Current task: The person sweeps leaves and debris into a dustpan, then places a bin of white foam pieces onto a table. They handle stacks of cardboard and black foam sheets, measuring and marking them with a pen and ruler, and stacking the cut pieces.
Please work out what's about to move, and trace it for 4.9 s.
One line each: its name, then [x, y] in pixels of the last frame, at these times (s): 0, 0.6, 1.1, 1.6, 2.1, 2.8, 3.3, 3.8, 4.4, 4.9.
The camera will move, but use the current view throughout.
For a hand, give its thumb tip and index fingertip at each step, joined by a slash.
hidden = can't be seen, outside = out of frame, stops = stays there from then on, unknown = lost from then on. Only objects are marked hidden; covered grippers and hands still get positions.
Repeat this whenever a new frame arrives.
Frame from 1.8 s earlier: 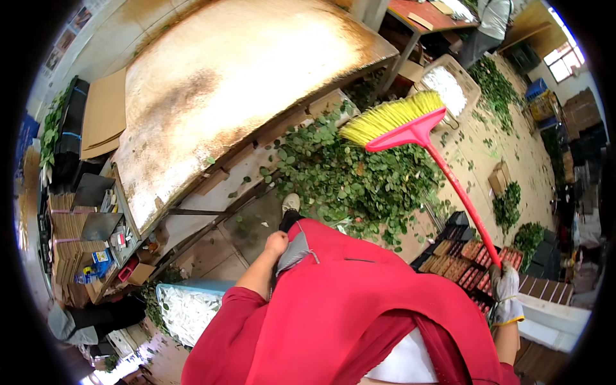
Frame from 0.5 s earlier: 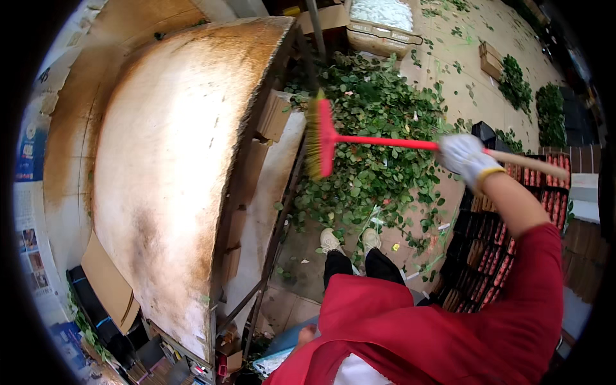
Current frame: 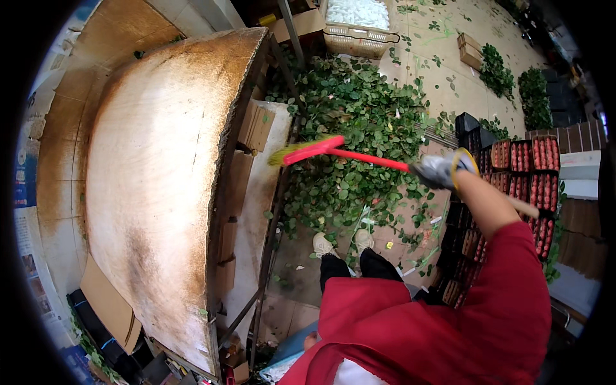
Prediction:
red broom with yellow bristles: [332, 151] [317, 140] [315, 269] [374, 140] [383, 158] [391, 97] [316, 67] [293, 72] stops
left hand: [320, 336]/[317, 335] [329, 337]/[326, 337] [353, 340]/[353, 338] [360, 339]/[361, 337] [308, 340]/[308, 340] [340, 283]/[338, 279] [322, 267]/[322, 267] [319, 231]/[321, 232] [397, 280]/[394, 279] [388, 320]/[385, 318]
right hand: [422, 176]/[419, 174] [391, 160]/[397, 163] [360, 260]/[361, 256] [417, 158]/[427, 152] [435, 252]/[439, 253] [462, 107]/[458, 104] outside [330, 36]/[329, 37] [416, 151]/[419, 149] [387, 191]/[389, 188]

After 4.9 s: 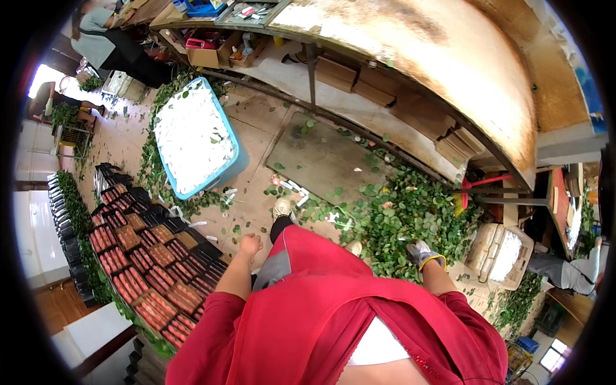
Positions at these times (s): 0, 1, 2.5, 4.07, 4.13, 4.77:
grey-green rectangular mat: [325, 164] [321, 166] [315, 169] [318, 154] [316, 154] [319, 165]
left hand: [259, 237]/[258, 234] [274, 155]/[266, 160] [283, 202]/[281, 194] [268, 151]/[265, 151] [269, 146]/[265, 148] [280, 220]/[280, 210]
right hand: [409, 249]/[409, 251] [303, 204]/[305, 200] [301, 219]/[305, 223] [315, 202]/[319, 202] [311, 202]/[316, 201] [280, 185]/[299, 169]

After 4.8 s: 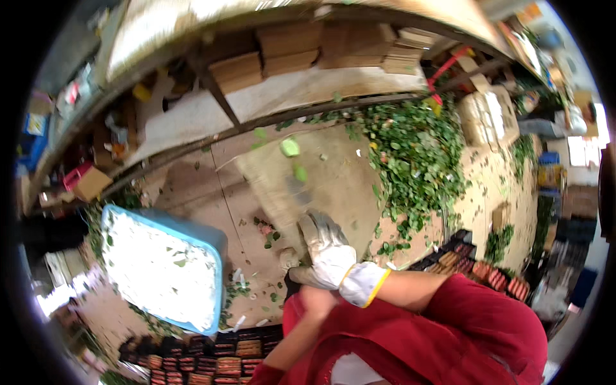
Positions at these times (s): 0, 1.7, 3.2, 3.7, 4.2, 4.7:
blue bin of white foam pieces: [166, 269] [166, 269] [166, 269] [166, 269] [179, 246] [184, 244]
left hand: [335, 277]/[322, 266] [432, 64]/[431, 67] [262, 297]/[269, 294] [244, 316]/[247, 307] [229, 318]/[234, 314] [238, 313]/[244, 311]

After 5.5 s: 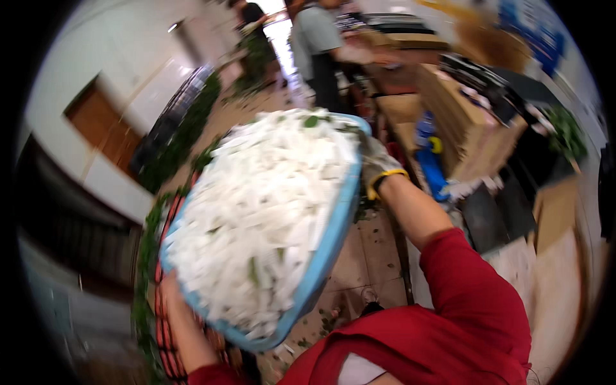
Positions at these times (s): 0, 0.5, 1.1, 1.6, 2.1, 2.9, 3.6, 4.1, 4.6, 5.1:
metal tool tray with upright dividers: [491, 212] [491, 212] [491, 212] [491, 212] [491, 212] [491, 212] [491, 212] [491, 212] [491, 222] [534, 313]
left hand: [174, 272]/[179, 271] [48, 211]/[67, 205] unknown

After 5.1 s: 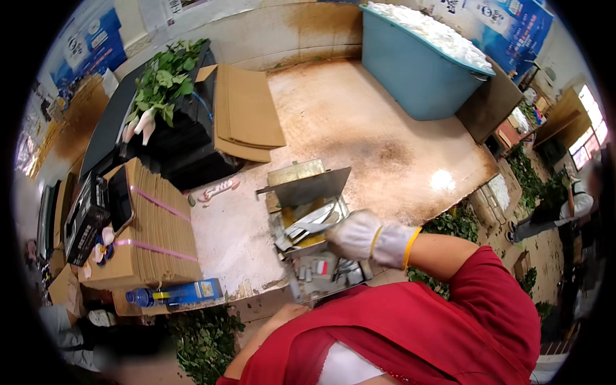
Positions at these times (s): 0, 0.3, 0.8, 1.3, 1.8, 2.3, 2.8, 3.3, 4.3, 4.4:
metal tool tray with upright dividers: [313, 226] [355, 180] [372, 91] stops
stack of brown cardboard sheets: [246, 111] [246, 111] [246, 111] [246, 108] [342, 44] [510, 143] [323, 229] [320, 207] stops
corrugated cardboard sheet with clear film: [243, 151] [243, 151] [243, 151] [243, 151] [259, 112] [273, 81] [279, 66] [509, 258] [438, 165] [436, 164]
left hand: [304, 304]/[309, 310] [297, 261]/[303, 266] [271, 257]/[264, 250] [273, 243]/[264, 235] [251, 149]/[245, 150] [233, 166]/[233, 157] [242, 210]/[255, 196] [424, 287]/[423, 283] [423, 167]/[427, 167] [422, 164]/[430, 169]
right hand: [337, 240]/[342, 238] [384, 173]/[386, 167] [338, 105]/[337, 104] [265, 143]/[250, 125] [386, 55]/[388, 52] [538, 238]/[545, 224] [360, 294]/[359, 283] [507, 288]/[501, 274] [432, 261]/[434, 260] [426, 276]/[427, 275]

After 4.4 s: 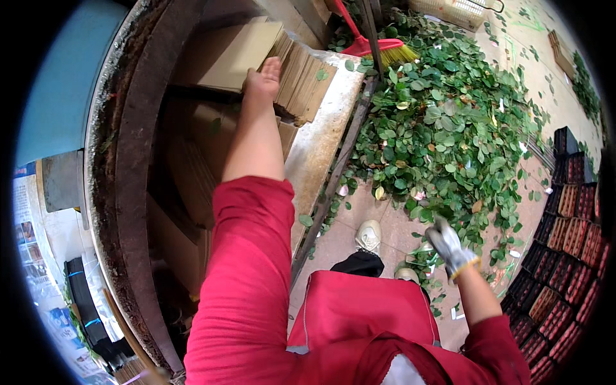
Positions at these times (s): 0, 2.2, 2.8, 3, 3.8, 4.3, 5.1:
stack of brown cardboard sheets: [130, 337] [147, 377] outside outside [111, 364] [112, 365] hidden
brown cardboard sheet: hidden hidden [145, 361] [129, 364] [122, 350] [117, 355] hidden
left hand: [240, 74]/[258, 62] [208, 384]/[211, 377] outside/[181, 384] outside [134, 377]/[129, 361] [131, 373]/[122, 358] unknown

